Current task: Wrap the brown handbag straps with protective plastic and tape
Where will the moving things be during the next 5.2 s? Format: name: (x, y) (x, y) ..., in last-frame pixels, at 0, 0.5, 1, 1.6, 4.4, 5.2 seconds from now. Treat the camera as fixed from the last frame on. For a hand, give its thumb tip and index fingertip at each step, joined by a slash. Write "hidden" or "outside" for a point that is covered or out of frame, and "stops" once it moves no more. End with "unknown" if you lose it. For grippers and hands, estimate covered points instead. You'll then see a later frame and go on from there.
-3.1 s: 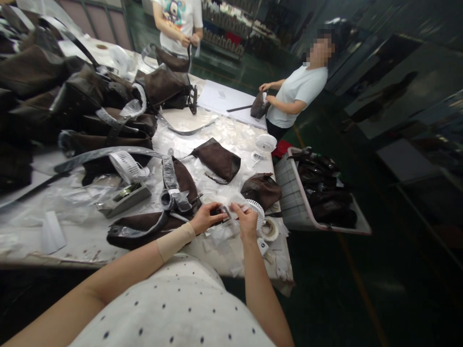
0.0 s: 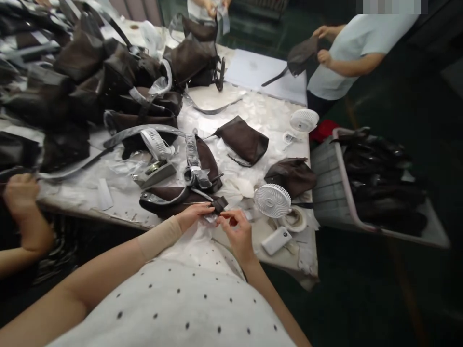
long clear plastic sleeve: (211, 220) (210, 217) (211, 218) (211, 220) (253, 196) (233, 202)
left hand: (215, 209)/(216, 209) (216, 203)/(216, 211) (219, 207)/(219, 206) (218, 206)/(219, 205) (233, 192)/(227, 188) (207, 200)/(211, 197)
right hand: (221, 218)/(220, 215) (211, 224)/(211, 223) (214, 223)/(212, 222) (215, 220)/(216, 220) (232, 197)/(234, 199) (225, 200)/(223, 201)

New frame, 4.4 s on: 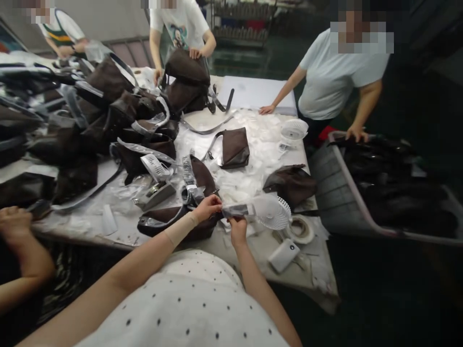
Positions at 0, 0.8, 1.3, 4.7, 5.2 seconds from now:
brown handbag with long strap: (175, 223) (172, 222) (173, 227) (264, 119) (264, 119)
brown handbag with coiled strap: (200, 179) (200, 179) (200, 179) (191, 189) (190, 210)
long clear plastic sleeve: (247, 209) (229, 216) (182, 223) hidden hidden
left hand: (226, 207)/(221, 204) (203, 217)/(207, 214) unknown
right hand: (227, 212)/(230, 213) (221, 215)/(220, 216) (203, 226)/(195, 216) (205, 201)/(206, 201) (207, 212)/(206, 212)

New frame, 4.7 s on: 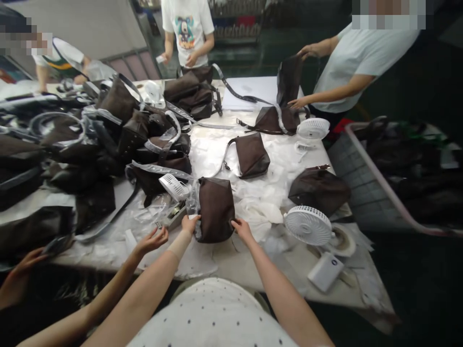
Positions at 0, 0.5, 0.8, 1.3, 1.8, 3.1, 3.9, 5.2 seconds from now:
brown handbag with coiled strap: (215, 209) (228, 243) (226, 245) (226, 247) (219, 266) (199, 248) (208, 263) (206, 264)
left hand: (197, 218)/(195, 220) (207, 236)/(203, 231) (216, 242)/(209, 235) (216, 279)/(212, 259) (227, 280)/(224, 261) (234, 248)/(235, 247) (248, 249)/(242, 247) (248, 251)/(244, 247)
right hand: (232, 220)/(232, 220) (241, 238)/(238, 236) (220, 250)/(222, 243) (228, 256)/(228, 250) (247, 238)/(249, 234) (234, 206)/(234, 206) (249, 225)/(252, 228) (248, 231)/(249, 233)

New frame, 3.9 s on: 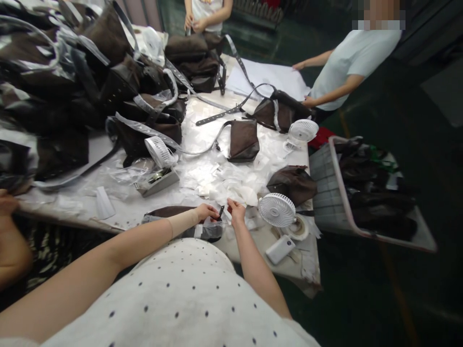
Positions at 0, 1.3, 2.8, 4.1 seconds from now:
small clear plastic piece: (228, 213) (227, 216) (215, 211) hidden
left hand: (223, 218)/(218, 216) (223, 219)/(220, 216) (212, 223)/(214, 222) (215, 219)/(216, 220)
right hand: (228, 199)/(230, 202) (226, 203)/(226, 206) (218, 217)/(220, 215) (235, 220)/(235, 225)

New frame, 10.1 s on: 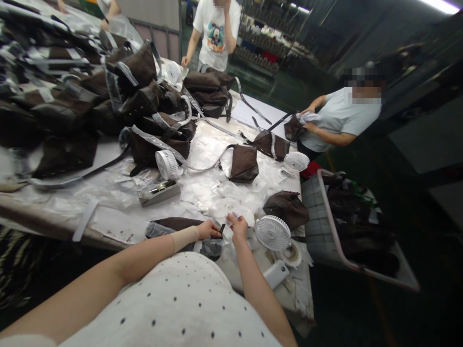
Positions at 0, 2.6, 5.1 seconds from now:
brown handbag with coiled strap: (184, 235) (184, 224) (189, 238)
small clear plastic piece: (229, 228) (204, 213) (206, 211)
left hand: (223, 237)/(221, 237) (212, 226)/(211, 224) (229, 235)/(225, 235)
right hand: (229, 214)/(233, 213) (215, 239)/(212, 233) (248, 262)/(236, 266)

